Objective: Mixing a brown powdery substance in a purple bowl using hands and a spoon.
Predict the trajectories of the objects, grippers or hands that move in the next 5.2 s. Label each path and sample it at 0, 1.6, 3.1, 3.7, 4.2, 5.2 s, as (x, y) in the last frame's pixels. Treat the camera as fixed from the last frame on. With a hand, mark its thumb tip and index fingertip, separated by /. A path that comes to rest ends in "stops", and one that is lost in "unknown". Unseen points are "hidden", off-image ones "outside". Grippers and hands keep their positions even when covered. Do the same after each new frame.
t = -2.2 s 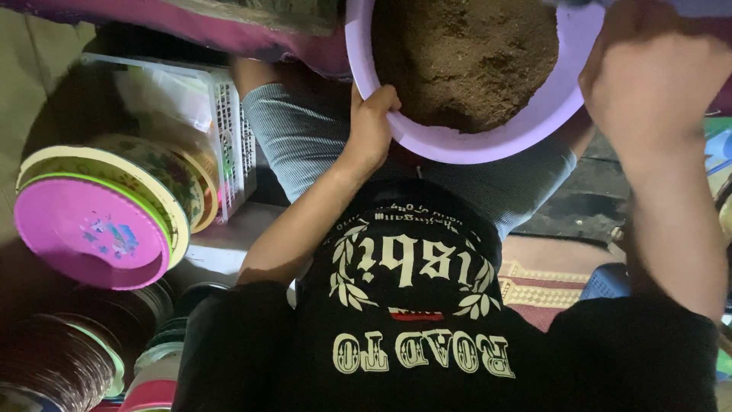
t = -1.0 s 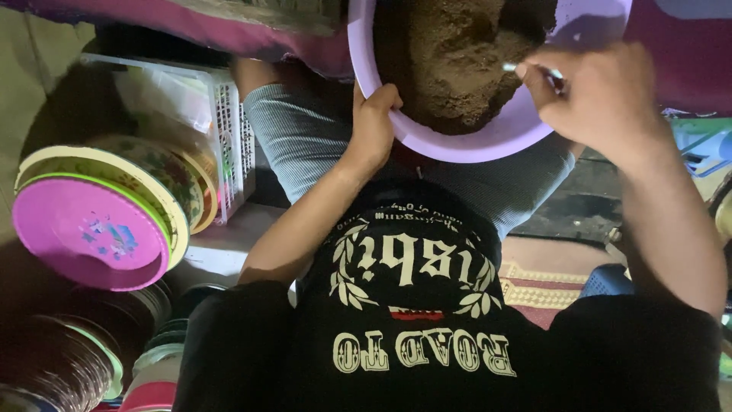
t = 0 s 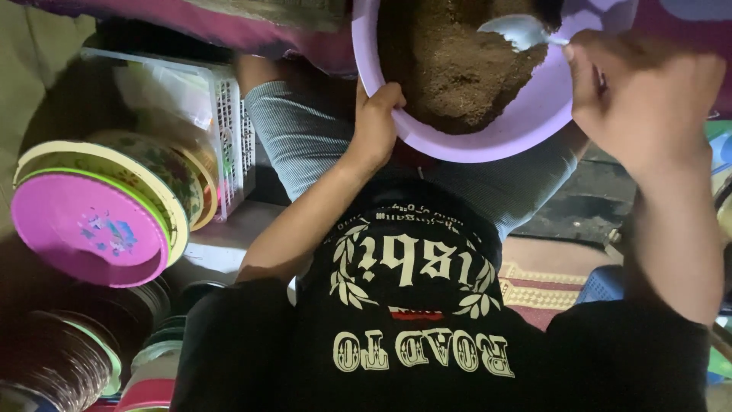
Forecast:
metal spoon: (526, 33) hidden (490, 17) (494, 24) (497, 30) (525, 17)
left hand: (392, 97)/(396, 83) (397, 98)/(398, 65) (393, 97)/(390, 54) (393, 93)/(389, 52) (392, 90)/(391, 53) (392, 93)/(396, 63)
right hand: (580, 37)/(578, 42) (523, 20)/(518, 26) (533, 33)/(542, 22) (591, 19)/(601, 20) (519, 31)/(507, 19) (547, 22)/(547, 6)

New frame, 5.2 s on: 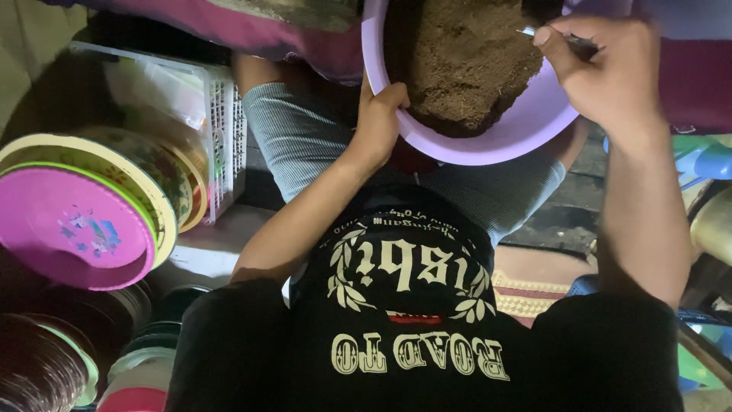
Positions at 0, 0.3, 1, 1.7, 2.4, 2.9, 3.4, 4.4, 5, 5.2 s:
purple plastic bowl of brown powder: (489, 63) (488, 61) (485, 62) (483, 36) (504, 59) (551, 55) (520, 40) (522, 39) (545, 15) (523, 22)
metal spoon: (531, 32) (545, 22) hidden hidden (647, 5) hidden hidden hidden hidden hidden
left hand: (398, 99)/(403, 70) (398, 96)/(401, 73) (397, 99)/(400, 71) (390, 98)/(387, 85) (409, 115)/(376, 72) (410, 137)/(399, 122) (395, 123)/(392, 118) (379, 123)/(385, 123) (403, 102)/(398, 103) (404, 103)/(403, 96)
right hand: (551, 38)/(552, 23) (561, 28)/(562, 20) (596, 6)/outside (725, 7)/outside (600, 109)/(605, 73) (523, 179)/(550, 179) (505, 158)/(529, 161) (522, 149)/(540, 165) (521, 138)/(550, 145) (523, 137)/(546, 138)

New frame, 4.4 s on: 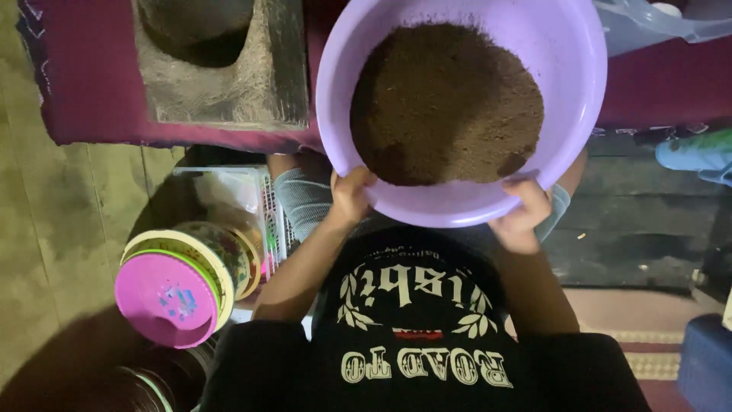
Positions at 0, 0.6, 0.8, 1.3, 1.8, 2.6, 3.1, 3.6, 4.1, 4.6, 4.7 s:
purple plastic bowl of brown powder: (461, 97) (465, 78) (456, 86) (455, 97) (485, 87) (466, 91) (459, 75) (451, 78) (461, 71) (457, 74) (465, 69)
left hand: (371, 181)/(374, 180) (378, 161)/(374, 163) (384, 162)/(381, 157) (380, 165)/(375, 167) (381, 171)/(373, 167) (377, 165)/(367, 160) (381, 152)/(374, 143) (373, 154)/(368, 146) (370, 157)/(371, 152) (376, 148)/(367, 140) (373, 152)/(365, 144)
right hand: (482, 182)/(501, 193) (477, 173)/(503, 174) (483, 172)/(503, 170) (496, 182)/(509, 158) (521, 193)/(537, 184) (516, 183)/(526, 156) (519, 162)/(537, 177) (499, 168)/(505, 154) (491, 164)/(506, 156) (504, 156)/(507, 143) (507, 162)/(518, 153)

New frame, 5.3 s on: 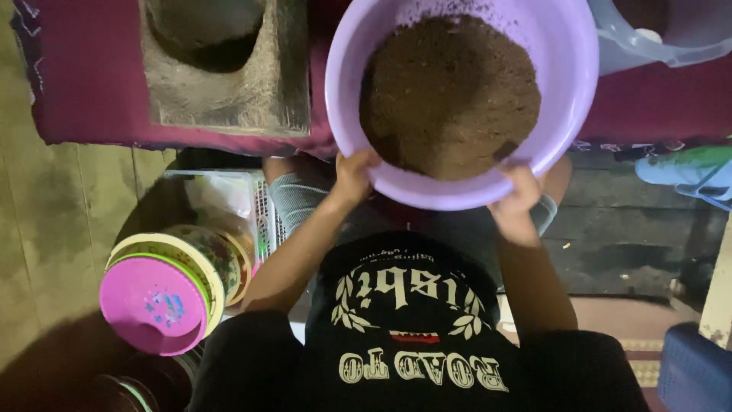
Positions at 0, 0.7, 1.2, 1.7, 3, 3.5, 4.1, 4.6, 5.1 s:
purple plastic bowl of brown powder: (461, 85) (460, 95) (450, 104) (453, 104) (447, 94) (469, 87) (456, 93) (452, 106) (451, 111)
left hand: (377, 159)/(373, 153) (363, 132)/(346, 90) (358, 119)/(361, 106) (375, 119)/(351, 87) unknown
right hand: (500, 170)/(514, 165) (477, 162)/(504, 166) (500, 162)/(510, 132) (500, 156)/(511, 123) (499, 162)/(505, 135) (512, 158)/(542, 124) (507, 151)/(524, 117) (500, 150)/(519, 111) (501, 151)/(515, 118)

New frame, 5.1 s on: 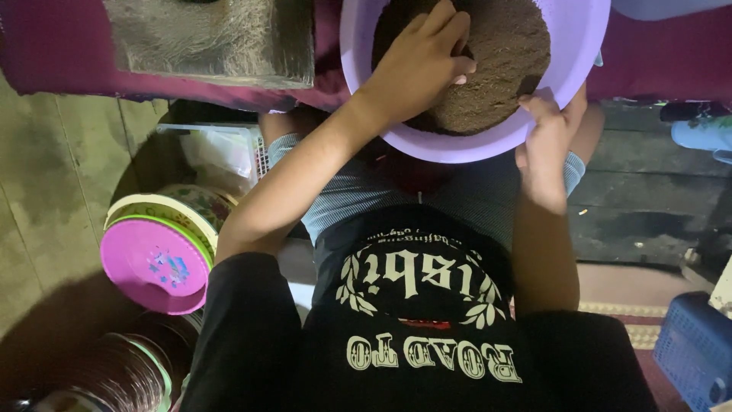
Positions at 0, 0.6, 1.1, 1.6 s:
purple plastic bowl of brown powder: (476, 57) (477, 66) stops
left hand: (464, 77)/(466, 66) (445, 42)/(447, 27) unknown
right hand: (531, 107)/(552, 65) (534, 106)/(570, 66) (536, 105)/(570, 66) (537, 105)/(559, 58)

